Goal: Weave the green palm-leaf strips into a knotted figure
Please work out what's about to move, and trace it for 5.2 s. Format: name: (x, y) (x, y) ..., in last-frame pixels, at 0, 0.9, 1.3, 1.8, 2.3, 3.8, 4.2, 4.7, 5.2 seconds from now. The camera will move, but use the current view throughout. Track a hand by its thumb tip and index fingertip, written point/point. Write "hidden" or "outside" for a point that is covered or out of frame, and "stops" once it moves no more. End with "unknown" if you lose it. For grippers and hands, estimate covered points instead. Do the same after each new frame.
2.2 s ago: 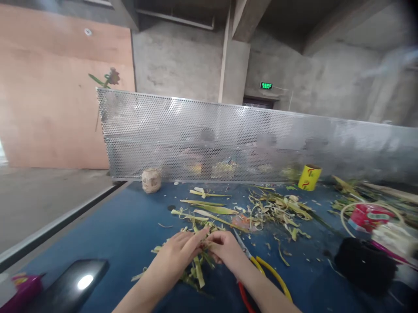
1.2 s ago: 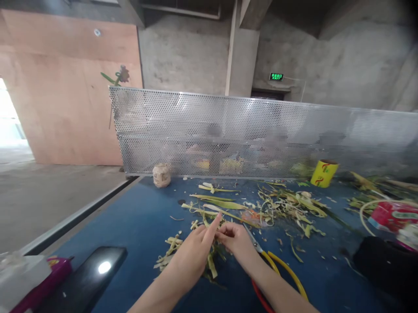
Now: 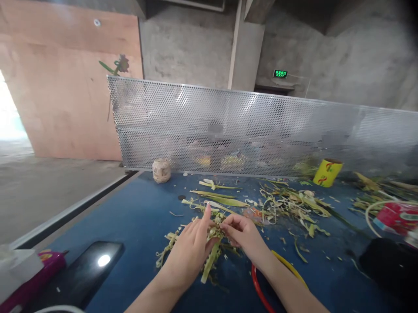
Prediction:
green palm-leaf strip weaving: (216, 233) (215, 237) (214, 240) (216, 246) (214, 244) (238, 260) (245, 278) (245, 281) (239, 268)
left hand: (215, 236)/(211, 207) (207, 236)/(214, 208) (204, 240)/(213, 207) (205, 248)/(218, 210) (210, 235)/(205, 202) (228, 256)/(242, 243) (235, 271)/(254, 263) (236, 274)/(260, 260) (229, 262)/(243, 230)
right hand: (221, 225)/(225, 233) (216, 232)/(222, 237) (214, 233)/(223, 240) (217, 231)/(225, 241) (217, 233)/(217, 232) (233, 256)/(236, 254) (238, 264)/(236, 258) (243, 275)/(242, 275) (241, 272)/(243, 270)

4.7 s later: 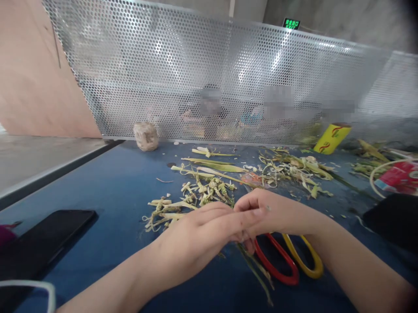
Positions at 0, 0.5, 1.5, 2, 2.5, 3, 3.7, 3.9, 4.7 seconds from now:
green palm-leaf strip weaving: (243, 247) (235, 232) (235, 224) (244, 239) (255, 256) (258, 259) (240, 235) (239, 236) (264, 251)
left hand: (231, 240)/(267, 222) (222, 227)/(244, 184) (221, 223)/(236, 182) (245, 259)/(271, 243) (265, 310)/outside unknown
right hand: (240, 239)/(239, 239) (237, 236)/(240, 233) (236, 224)/(237, 221) (238, 235)/(237, 232) (250, 256)/(244, 248) (250, 254)/(243, 249) (238, 233)/(238, 232) (237, 231)/(239, 232) (245, 239)/(241, 238)

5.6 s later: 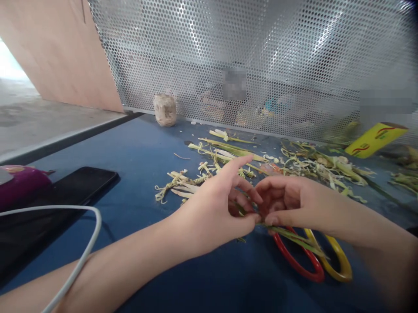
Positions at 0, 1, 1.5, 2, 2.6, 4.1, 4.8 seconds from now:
green palm-leaf strip weaving: (263, 223) (262, 211) (259, 211) (256, 199) (248, 186) (242, 182) (246, 185)
left hand: (257, 220)/(258, 161) (259, 213)/(251, 168) (250, 211)/(251, 166) (251, 206)/(259, 157) (245, 185)/(236, 144) (234, 179)/(237, 147) (245, 184)/(237, 151)
right hand: (261, 223)/(251, 206) (258, 202)/(246, 184) (258, 208)/(247, 186) (258, 194)/(252, 183) (253, 189)/(247, 178) (260, 188)/(251, 182) (250, 184)/(244, 184)

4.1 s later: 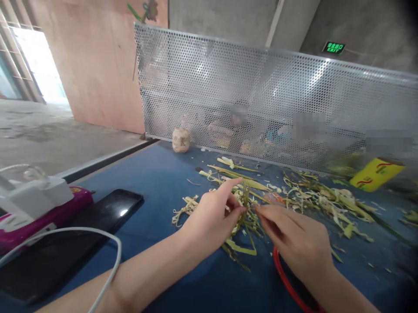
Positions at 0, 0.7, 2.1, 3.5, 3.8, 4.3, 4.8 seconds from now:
green palm-leaf strip weaving: (249, 211) (252, 214) (254, 212) (259, 232) (254, 247) (258, 237) (261, 205)
left hand: (242, 208)/(244, 181) (252, 213)/(244, 184) (254, 217)/(251, 187) unknown
right hand: (264, 217)/(257, 211) (256, 213)/(251, 213) (264, 217)/(258, 213) (269, 225)/(257, 222) (275, 219)/(264, 218) (279, 218)/(270, 217) (278, 225)/(263, 218)

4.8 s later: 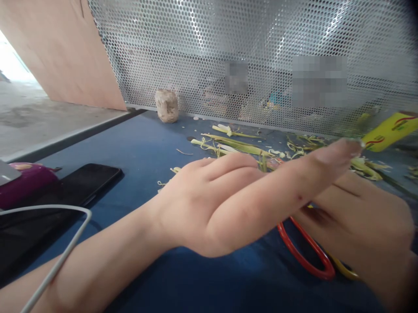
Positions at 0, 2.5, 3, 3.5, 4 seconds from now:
green palm-leaf strip weaving: (264, 165) hidden (289, 233) (291, 246) (281, 247)
right hand: (288, 190)/(265, 182) (283, 236)/(248, 184) (289, 227)/(257, 176) (284, 236)/(257, 184) (273, 240)/(246, 192)

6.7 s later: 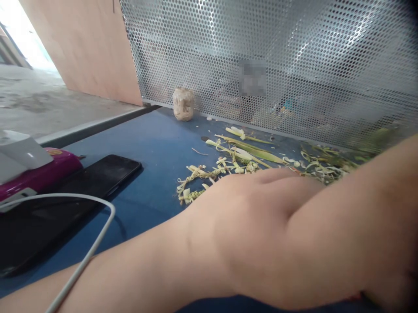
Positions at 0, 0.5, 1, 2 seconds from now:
green palm-leaf strip weaving: hidden (318, 221) (310, 218) (294, 201)

